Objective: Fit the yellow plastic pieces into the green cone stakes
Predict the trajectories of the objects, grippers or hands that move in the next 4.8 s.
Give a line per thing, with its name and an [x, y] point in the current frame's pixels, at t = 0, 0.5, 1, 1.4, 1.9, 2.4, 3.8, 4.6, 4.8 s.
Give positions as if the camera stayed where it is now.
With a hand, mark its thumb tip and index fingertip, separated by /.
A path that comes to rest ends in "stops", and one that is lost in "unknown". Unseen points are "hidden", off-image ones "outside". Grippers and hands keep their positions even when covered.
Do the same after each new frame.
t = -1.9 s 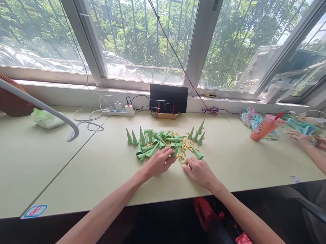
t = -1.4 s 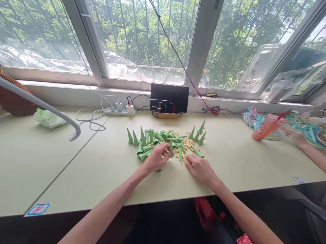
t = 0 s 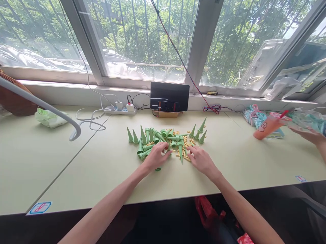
small yellow plastic piece: hidden hidden hidden [185, 141] [176, 140] [176, 143] stops
left hand: [171, 151]/[168, 153] [172, 151]/[169, 151] [171, 152]/[170, 149] [169, 151]/[169, 150] [168, 151]/[168, 150] [166, 149]/[166, 143] [168, 151]/[167, 150] [166, 149]/[166, 141] [167, 149]/[166, 140]
right hand: [190, 153]/[187, 152] [187, 147]/[186, 148] [187, 148]/[187, 149] [187, 144]/[187, 147] [178, 142]/[176, 142] [177, 145]/[175, 147] [178, 146]/[177, 150] stops

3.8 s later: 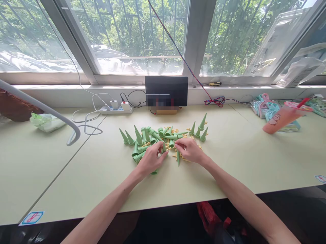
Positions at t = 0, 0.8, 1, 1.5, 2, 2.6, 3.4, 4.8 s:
small yellow plastic piece: [175, 144] [175, 144] [174, 144] [172, 146] [170, 148] stops
left hand: [166, 152]/[165, 150] [164, 149]/[164, 140] [165, 149]/[164, 140] [165, 149]/[164, 137] [165, 148]/[163, 138] [166, 149]/[166, 140] stops
right hand: [177, 146]/[176, 150] [176, 145]/[176, 149] [176, 146]/[176, 150] [174, 146]/[172, 149] [171, 150]/[171, 150] [170, 151]/[171, 152] [171, 150]/[175, 158] [171, 149]/[175, 157]

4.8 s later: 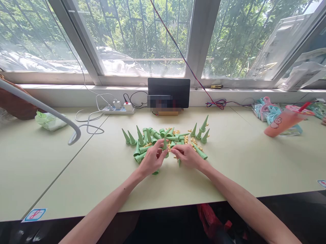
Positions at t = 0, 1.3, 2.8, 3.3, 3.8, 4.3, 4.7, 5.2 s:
left hand: [167, 150]/[168, 143] [167, 150]/[168, 143] [170, 153]/[169, 153] stops

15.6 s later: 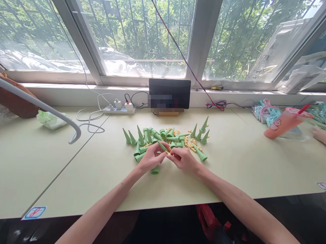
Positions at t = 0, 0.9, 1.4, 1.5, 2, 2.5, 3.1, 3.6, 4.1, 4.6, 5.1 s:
green plastic cone stake: [163, 148] [162, 148] [161, 150] [161, 150] [163, 150] [164, 149] [162, 150] [162, 151] [163, 150] [167, 152] [168, 154]
left hand: [167, 153]/[169, 148] [170, 154]/[170, 154] [169, 155]/[169, 157] [169, 155]/[169, 157] [169, 157]/[171, 154] [171, 158]/[171, 154] [171, 155]/[169, 155] [171, 156]/[169, 155] [172, 155]/[169, 154] [169, 154]/[167, 158] [171, 157]/[173, 156]
right hand: [169, 156]/[175, 160] [169, 158]/[175, 162] [169, 160]/[176, 163] [169, 160]/[177, 164] [169, 158]/[175, 162] [169, 157]/[176, 162] [171, 154]/[176, 160] [171, 153]/[175, 159] [171, 152]/[176, 158] [170, 153]/[171, 151] [171, 151]/[172, 153]

